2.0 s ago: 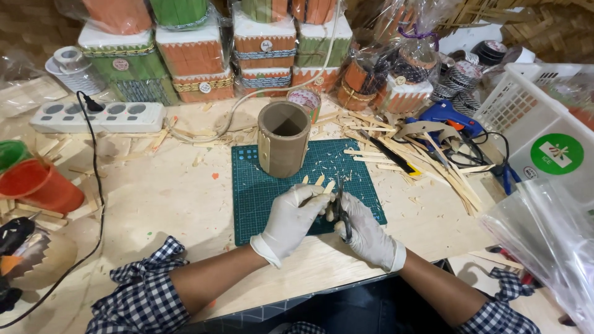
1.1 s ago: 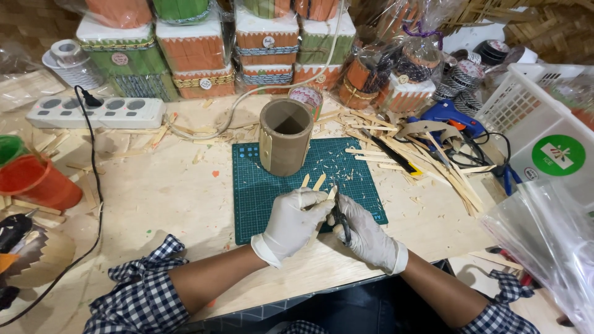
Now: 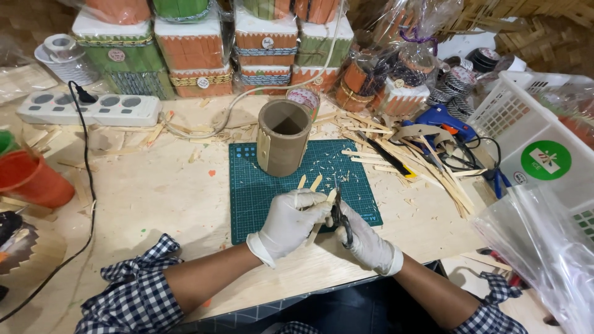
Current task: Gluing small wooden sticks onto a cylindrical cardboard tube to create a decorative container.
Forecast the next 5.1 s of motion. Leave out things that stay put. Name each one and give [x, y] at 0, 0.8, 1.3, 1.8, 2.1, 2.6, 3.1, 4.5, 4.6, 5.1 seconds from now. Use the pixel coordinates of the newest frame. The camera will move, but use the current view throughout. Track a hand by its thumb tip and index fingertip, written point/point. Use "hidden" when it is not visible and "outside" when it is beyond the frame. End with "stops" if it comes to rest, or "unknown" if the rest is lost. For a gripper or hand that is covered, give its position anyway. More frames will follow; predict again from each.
black-handled scissors: [340, 216] [340, 218] [380, 162] [376, 161] [400, 155] [434, 157] [382, 159] [379, 187] [378, 187] [368, 186]
flat wooden craft stick: [324, 211] [321, 217] [314, 201] [287, 204] [306, 209] stops
left hand: [333, 205]/[330, 200] [330, 208]/[328, 203] [323, 189]/[316, 183] [301, 192]/[298, 185] [298, 201]/[293, 190] [303, 203]/[297, 195] [297, 197]/[294, 193] [297, 201]/[296, 198] [293, 201]/[295, 199] [282, 193]/[286, 193]
right hand: [338, 229]/[327, 221] [335, 235]/[327, 231] [366, 169]/[381, 175] [375, 175]/[385, 172] [398, 158]/[406, 158] [424, 152]/[430, 157] [379, 167]/[385, 157] [367, 171]/[381, 177] [370, 172]/[384, 178] [369, 173]/[376, 176]

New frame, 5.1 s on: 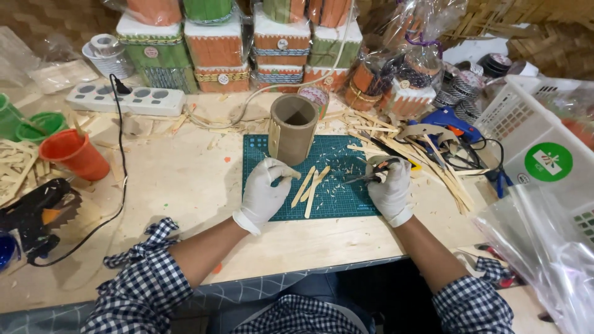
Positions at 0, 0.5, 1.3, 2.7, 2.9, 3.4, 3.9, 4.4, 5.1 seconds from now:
black-handled scissors: [369, 175] [365, 176] [374, 178] [357, 184] [353, 192] stops
flat wooden craft stick: [311, 194] [311, 194] [311, 194] [332, 182] [332, 184] [336, 184] [337, 185] [337, 185] [333, 190]
left hand: [290, 176]/[293, 177] [294, 172]/[293, 174] [287, 167]/[295, 174] [336, 174]/[336, 166] [338, 177]/[341, 173] [337, 179]/[342, 178] stops
right hand: [371, 164]/[377, 166] [363, 168]/[375, 170] [372, 164]/[380, 168] [331, 193]/[339, 180] [330, 204]/[339, 192] [331, 200]/[344, 198] [327, 197]/[335, 194] [328, 199]/[339, 197] [325, 196]/[342, 199]

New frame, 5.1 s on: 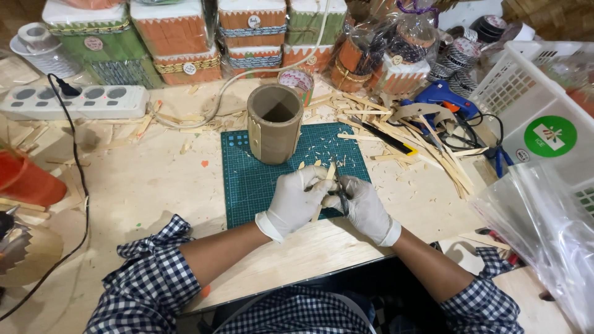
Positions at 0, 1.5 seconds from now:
right hand: [315, 200]/[334, 200] [325, 206]/[321, 197]

